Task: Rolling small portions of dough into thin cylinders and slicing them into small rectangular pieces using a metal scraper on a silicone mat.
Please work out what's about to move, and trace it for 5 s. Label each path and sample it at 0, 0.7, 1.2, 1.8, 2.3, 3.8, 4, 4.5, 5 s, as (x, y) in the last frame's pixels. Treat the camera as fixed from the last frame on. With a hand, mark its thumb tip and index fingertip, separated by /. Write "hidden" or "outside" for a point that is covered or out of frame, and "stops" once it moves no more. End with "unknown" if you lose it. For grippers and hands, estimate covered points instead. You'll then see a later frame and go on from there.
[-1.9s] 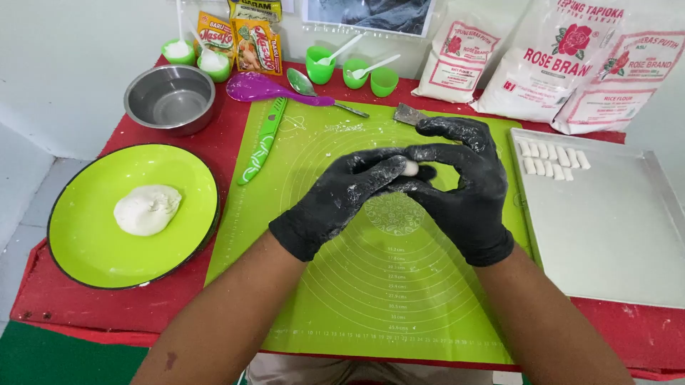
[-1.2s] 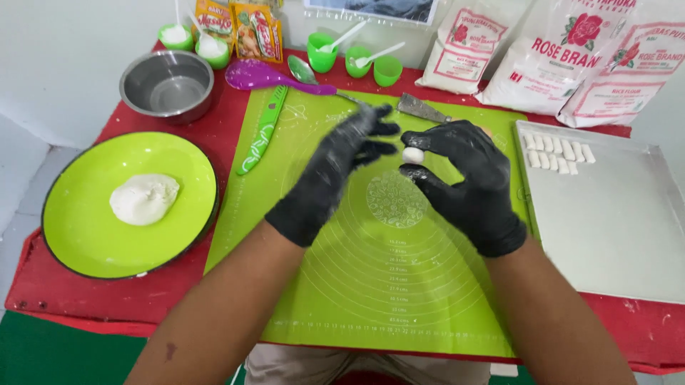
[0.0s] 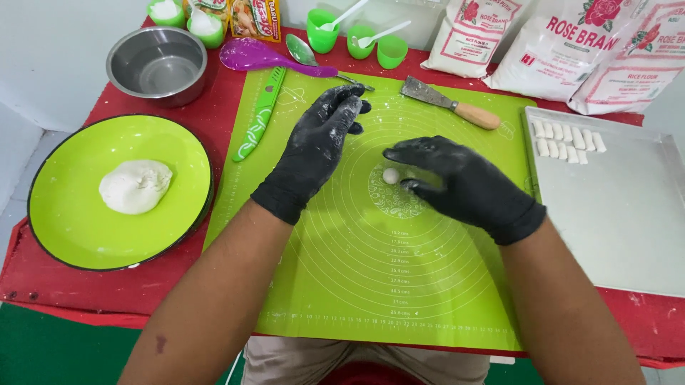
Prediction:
small white dough piece: (391, 175) (399, 178) (399, 181) (400, 184) (403, 148) (395, 186) (397, 190) (405, 200) (364, 163)
left hand: (358, 96)/(365, 86) (379, 125)/(378, 115) (407, 165)/(405, 149) (369, 108)/(381, 107) (407, 160)/(410, 142) (372, 268)/(355, 209) (368, 266)/(353, 211) stops
right hand: (397, 185)/(384, 159) (397, 191)/(387, 167) (392, 167)/(397, 145) (401, 200)/(386, 175) (402, 159)/(402, 137) (408, 203)/(393, 153) (397, 240)/(380, 184) (413, 272)/(404, 209) (350, 136)/(325, 93)

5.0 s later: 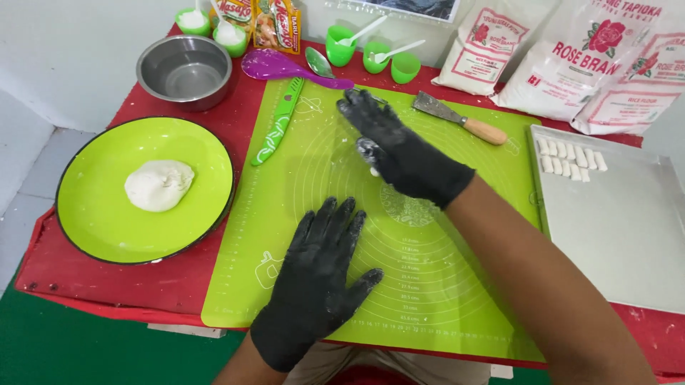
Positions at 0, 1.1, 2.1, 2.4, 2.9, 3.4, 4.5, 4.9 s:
small white dough piece: (377, 171) hidden (431, 226) (406, 198) (368, 157) (415, 213) (381, 170) hidden
right hand: (364, 145)/(343, 103) (353, 195)/(344, 145) (449, 279)/(446, 229) (393, 247)/(377, 190) (331, 107)/(313, 65) (438, 289)/(423, 239) (363, 111)/(329, 66) (397, 256)/(382, 194)

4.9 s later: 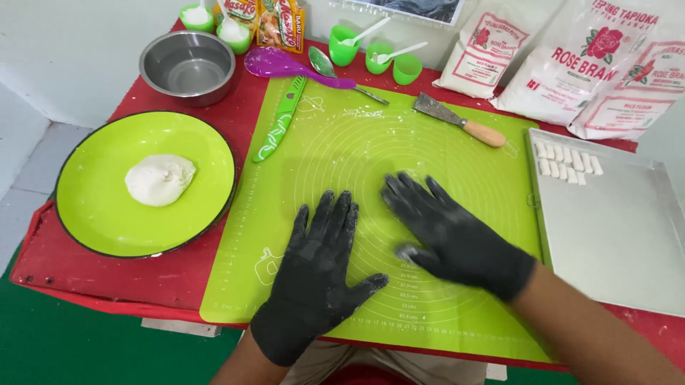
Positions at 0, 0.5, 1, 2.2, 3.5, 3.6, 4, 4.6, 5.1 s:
small white dough piece: hidden hidden hidden hidden (415, 219) (415, 219) (417, 224) (419, 232) (421, 238)
right hand: (398, 254)/(383, 192) (420, 286)/(416, 222) (321, 145)/(304, 104) (391, 266)/(385, 204) (455, 281)/(451, 230) (434, 284)/(430, 223) (338, 188)/(326, 136) (359, 208)/(350, 154) (431, 296)/(437, 232)

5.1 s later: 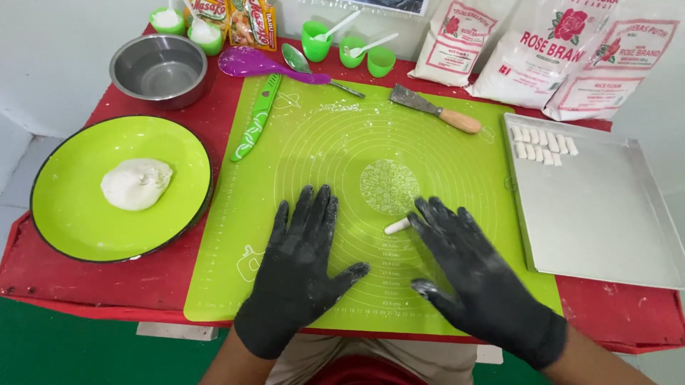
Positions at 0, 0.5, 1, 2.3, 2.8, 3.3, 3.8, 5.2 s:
small white dough piece: (398, 226) hidden hidden (339, 139) (378, 184) (389, 217) (350, 160) hidden
right hand: (412, 282)/(413, 219) (311, 140)/(299, 90) (337, 188)/(329, 137) (301, 86)/(280, 46) (402, 257)/(380, 208) (389, 269)/(384, 207) (299, 116)/(274, 68) (356, 224)/(347, 171)

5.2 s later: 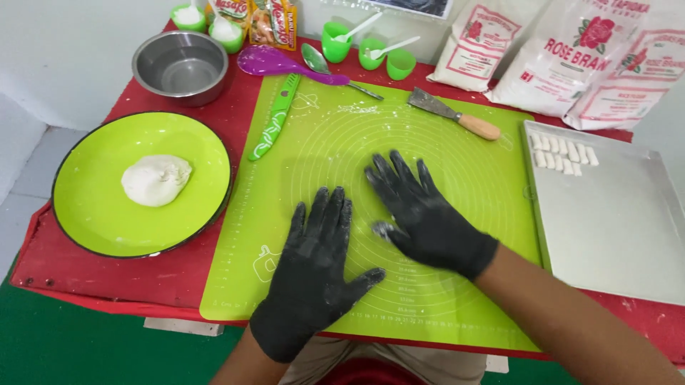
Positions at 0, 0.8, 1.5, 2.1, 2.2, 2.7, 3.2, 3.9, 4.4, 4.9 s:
small white dough piece: hidden hidden (410, 228) (371, 174) (371, 169) stops
metal scraper with wooden handle: (455, 115) (455, 115) (455, 115) (455, 115) (455, 115) (455, 116) (475, 107) (456, 123) (435, 124) (429, 125)
left hand: (384, 271)/(348, 205) (384, 270)/(343, 203) (383, 273)/(348, 205) (384, 271)/(347, 203) (384, 272)/(347, 201) (381, 272)/(349, 204) (399, 241)/(385, 163) (361, 135)/(364, 125) (366, 148)/(366, 140) (375, 160)/(377, 151)
right hand: (374, 227)/(367, 173) (341, 162)/(327, 113) (422, 300)/(421, 233) (308, 131)/(286, 85) (308, 99)/(288, 48) (460, 134)/(462, 116) (480, 109)/(490, 92) (439, 137)/(445, 138) (416, 127)/(419, 128) (408, 127)/(414, 137)

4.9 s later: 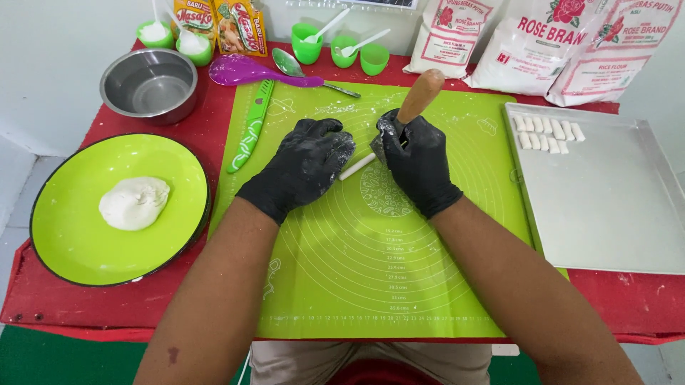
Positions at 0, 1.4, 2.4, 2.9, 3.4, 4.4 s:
metal scraper with wooden handle: (405, 118) (383, 122) (439, 99) (444, 101) (446, 103) (394, 117)
left hand: (355, 158)/(358, 149) (356, 159)/(359, 147) (357, 162)/(359, 150) (378, 140)/(386, 121) (362, 130)/(358, 117) (321, 97)/(330, 81)
right hand: (385, 121)/(392, 130) (368, 129)/(380, 141) (415, 102)/(417, 109) (421, 98)/(409, 100) (425, 101)/(417, 101) (372, 123)/(378, 136)

